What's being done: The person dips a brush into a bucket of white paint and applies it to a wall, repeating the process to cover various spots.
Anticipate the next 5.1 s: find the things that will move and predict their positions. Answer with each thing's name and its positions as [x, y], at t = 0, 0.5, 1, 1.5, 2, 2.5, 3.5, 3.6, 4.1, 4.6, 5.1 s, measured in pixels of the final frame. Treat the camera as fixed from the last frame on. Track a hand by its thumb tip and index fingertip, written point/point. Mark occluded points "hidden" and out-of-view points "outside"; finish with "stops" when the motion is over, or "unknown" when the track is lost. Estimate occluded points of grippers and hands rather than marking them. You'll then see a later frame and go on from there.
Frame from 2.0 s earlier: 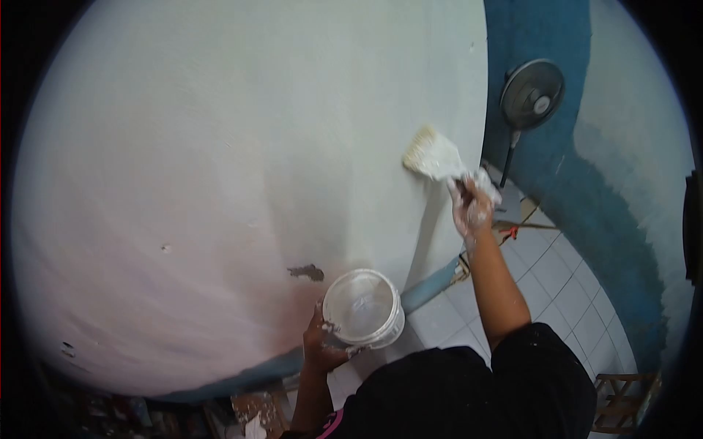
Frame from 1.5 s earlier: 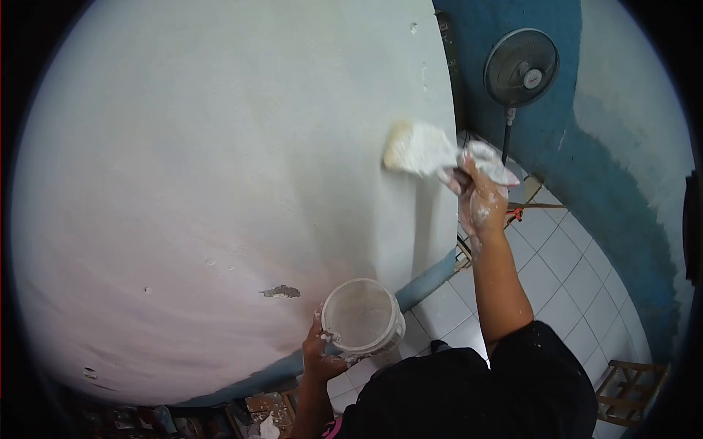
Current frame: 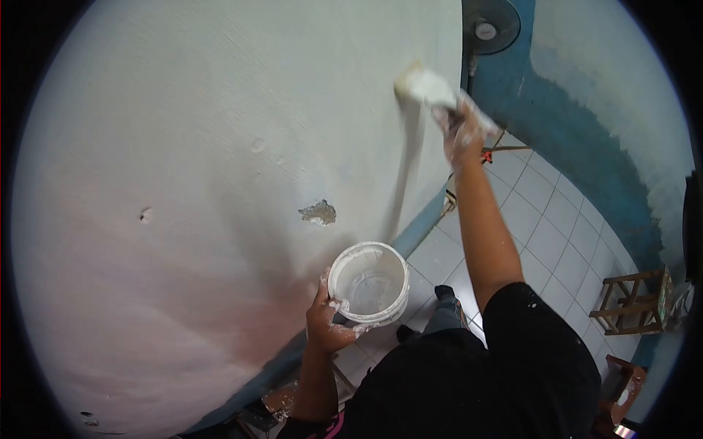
wide paint-covered brush: [443, 95] [453, 16] [420, 108] [423, 171] [430, 148] [443, 50] [425, 138] [431, 73] [411, 154] [404, 191] [443, 49]
small white paint bucket: [369, 283] [376, 283] [378, 267] [389, 246] [408, 239] [410, 238] [373, 283] [369, 283] [339, 307] [341, 312] [372, 297]
left hand: [372, 321]/[347, 289] [377, 322]/[354, 293] [384, 301]/[348, 263] [400, 277]/[370, 256] [421, 276]/[383, 240] [422, 278]/[381, 241] [381, 319]/[353, 296] [377, 318]/[350, 293] [342, 338]/[319, 322] [342, 343]/[319, 322] [385, 338]/[347, 304]
right hand: [465, 103]/[454, 98] [477, 16]/[466, 20] [426, 106]/[422, 106] [425, 174]/[422, 175] [439, 155]/[432, 149] [461, 62]/[449, 57] [435, 127]/[431, 129] [454, 59]/[444, 60] [422, 148]/[422, 146] [413, 185]/[411, 180] [469, 59]/[455, 50]

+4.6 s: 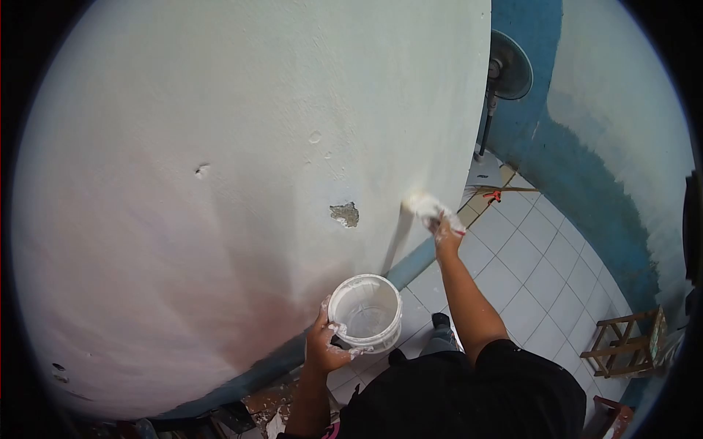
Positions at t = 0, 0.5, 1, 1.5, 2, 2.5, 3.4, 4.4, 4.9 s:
wide paint-covered brush: [432, 212] [488, 90] [532, 61] [475, 180] [477, 156] [509, 78] [432, 213] [515, 99] [476, 174]
small white paint bucket: [366, 313] [406, 294] [479, 235] [462, 229] [469, 227] [471, 236] [363, 323] [442, 278] [449, 248]
left hand: [362, 344]/[343, 321] [413, 335]/[383, 298] [491, 274]/[459, 234] [473, 263]/[445, 221] [481, 258]/[456, 236] [480, 271]/[454, 251] [363, 356]/[339, 324] [444, 317]/[420, 287] [454, 279]/[432, 249]
right hand: [441, 207]/[438, 204] [507, 101]/[496, 92] [548, 62]/[534, 60] [480, 179]/[474, 177] [490, 163]/[482, 162] [523, 90]/[516, 88] [437, 210]/[434, 206] [532, 103]/[520, 98] [482, 173]/[477, 171]

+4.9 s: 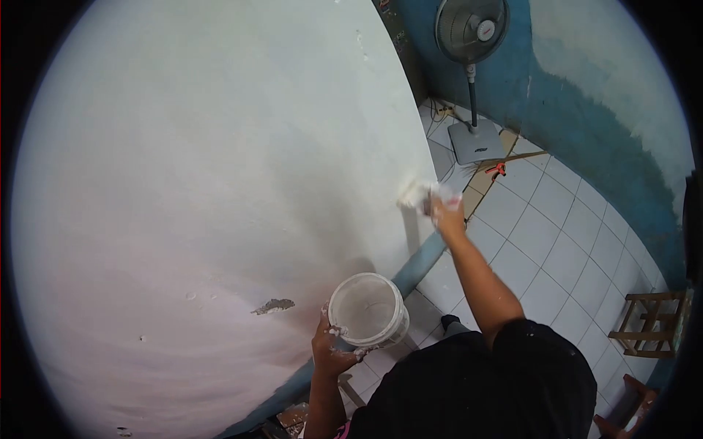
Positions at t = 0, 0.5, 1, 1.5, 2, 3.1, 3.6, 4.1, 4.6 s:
wide paint-covered brush: [425, 194] [434, 212] [417, 192] [297, 213] [290, 234] [413, 221] [438, 109] [448, 29] [407, 193]
small white paint bucket: [368, 311] [371, 308] [369, 324] [318, 362] [304, 367] [341, 340] [381, 312] [392, 319] [354, 353]
left hand: [373, 341]/[347, 316] [374, 339]/[350, 316] [371, 355]/[343, 325] [321, 389]/[302, 366] [306, 389]/[290, 371] [345, 373]/[320, 349] [387, 354]/[349, 316] [400, 359]/[368, 329] [359, 385]/[330, 367]
right hand: [433, 192]/[428, 189] [438, 204]/[434, 201] [433, 194]/[425, 188] [320, 231]/[314, 203] [294, 240]/[301, 216] [430, 219]/[426, 212] [468, 121]/[457, 110] [480, 23]/[456, 26] [420, 189]/[415, 189]

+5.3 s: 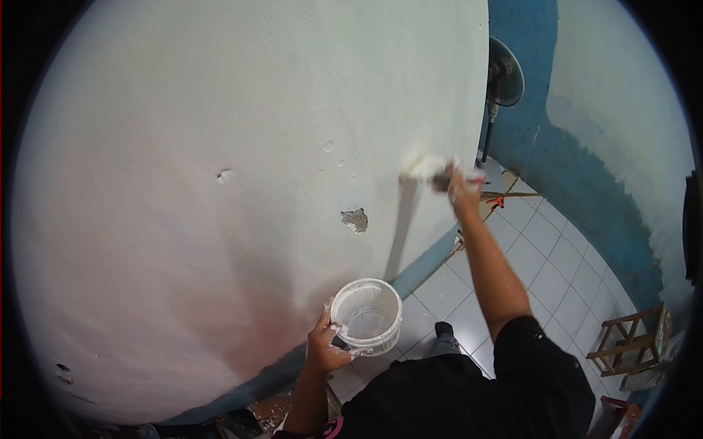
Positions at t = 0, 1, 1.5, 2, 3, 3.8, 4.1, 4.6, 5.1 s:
wide paint-covered brush: [436, 169] [519, 125] [550, 77] [496, 141] [409, 212] [421, 222] [500, 86] [508, 128] [480, 193]
small white paint bucket: [367, 316] [504, 240] [512, 228] [470, 247] [352, 309] [358, 310] [410, 291] [476, 224] [465, 228]
left hand: [365, 347]/[346, 325] [513, 281]/[490, 251] [523, 265]/[502, 236] [476, 281]/[455, 247] [353, 338]/[336, 309] [357, 340]/[338, 315] [415, 330]/[389, 292] [487, 258]/[460, 226] [476, 256]/[451, 226]
right hand: [452, 172]/[449, 166] [533, 137]/[526, 133] [562, 77]/[555, 76] [501, 137]/[499, 139] [415, 214]/[418, 210] [422, 218]/[422, 219] [520, 86]/[503, 84] [515, 128]/[513, 128] [484, 191]/[482, 189]

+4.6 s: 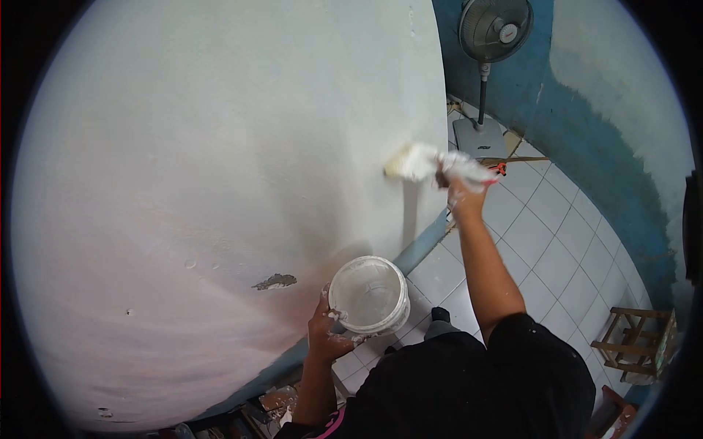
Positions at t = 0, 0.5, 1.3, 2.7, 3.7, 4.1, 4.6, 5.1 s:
wide paint-covered brush: [434, 164] [437, 205] [423, 173] [350, 211] [430, 184] [446, 113] [443, 155] [453, 174]
small white paint bucket: [369, 295] [372, 286] [360, 302] [307, 355] [381, 281] [381, 273] [383, 270] [392, 269]
left hand: [373, 329]/[349, 301] [378, 315]/[355, 287] [363, 331]/[336, 298] [314, 379]/[293, 354] [386, 312]/[361, 292] [390, 305]/[359, 275] [389, 301]/[362, 274] [399, 303]/[368, 273]
right hand: [443, 163]/[443, 160] [441, 204]/[441, 199] [430, 172]/[428, 167] [352, 208]/[363, 193] [437, 198]/[437, 188] [466, 110]/[453, 119] [451, 149]/[447, 148] [455, 168]/[453, 163]

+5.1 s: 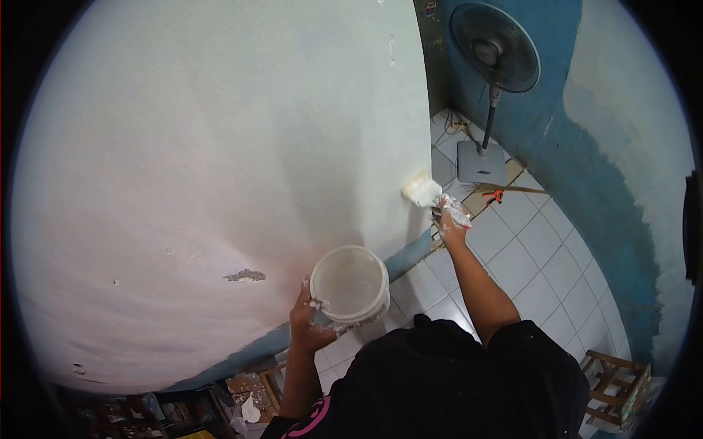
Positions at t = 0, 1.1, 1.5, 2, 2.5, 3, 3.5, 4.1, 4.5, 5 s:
wide paint-covered brush: [435, 199] [420, 165] [323, 316] [284, 341] [263, 338] [260, 344] [257, 356] [246, 361] [346, 302] [400, 162]
small white paint bucket: [350, 285] [361, 285] [330, 315] [278, 349] [255, 355] [249, 360] [246, 362] [241, 359] [278, 348] [308, 325]
left hand: [352, 319]/[326, 285] [356, 320]/[342, 301] [322, 351]/[313, 340] [280, 381]/[268, 372] [257, 383]/[248, 376] [255, 386]/[247, 380] [250, 388]/[240, 379] [250, 382]/[238, 370] [273, 374]/[266, 363] [290, 359]/[291, 345]
right hand: [437, 193]/[437, 188] [445, 171]/[425, 150] [337, 327]/[324, 322] [287, 347]/[286, 339] [270, 349]/[269, 342] [254, 356]/[260, 348] [262, 367]/[262, 359] [251, 359]/[251, 354] [367, 296]/[357, 293] [423, 183]/[422, 166]

